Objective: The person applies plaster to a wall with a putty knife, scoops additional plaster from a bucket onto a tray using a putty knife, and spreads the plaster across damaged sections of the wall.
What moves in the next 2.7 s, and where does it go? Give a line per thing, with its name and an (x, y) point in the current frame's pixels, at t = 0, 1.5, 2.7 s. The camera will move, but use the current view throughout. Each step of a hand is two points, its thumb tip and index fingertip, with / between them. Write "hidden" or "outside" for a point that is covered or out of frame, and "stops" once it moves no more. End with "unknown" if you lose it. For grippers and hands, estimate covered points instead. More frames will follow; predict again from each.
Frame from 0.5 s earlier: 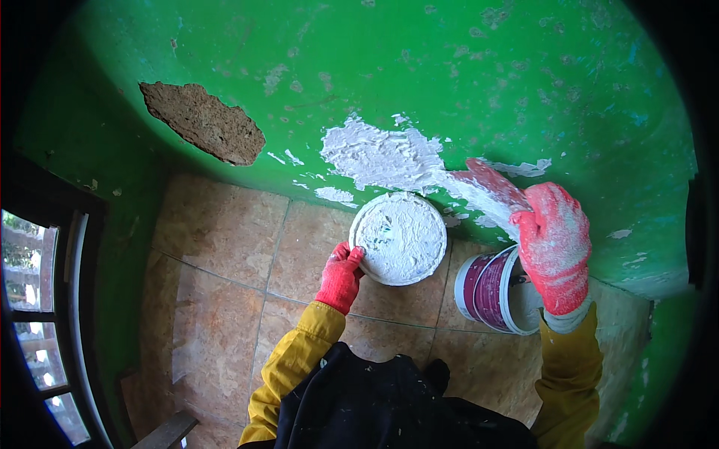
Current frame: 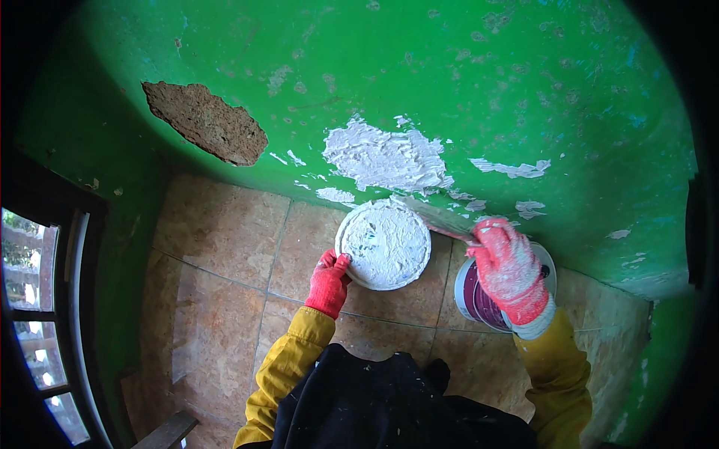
round white plaster-covered lid tray: (383, 245) (344, 263) (335, 247)
wide plaster-coated putty knife: (439, 220) (350, 211) (321, 175)
left hand: (344, 255)/(345, 252) (306, 275)/(307, 273) (297, 259)/(299, 258)
right hand: (477, 249)/(478, 234) (380, 239)/(382, 224) (362, 202)/(368, 182)

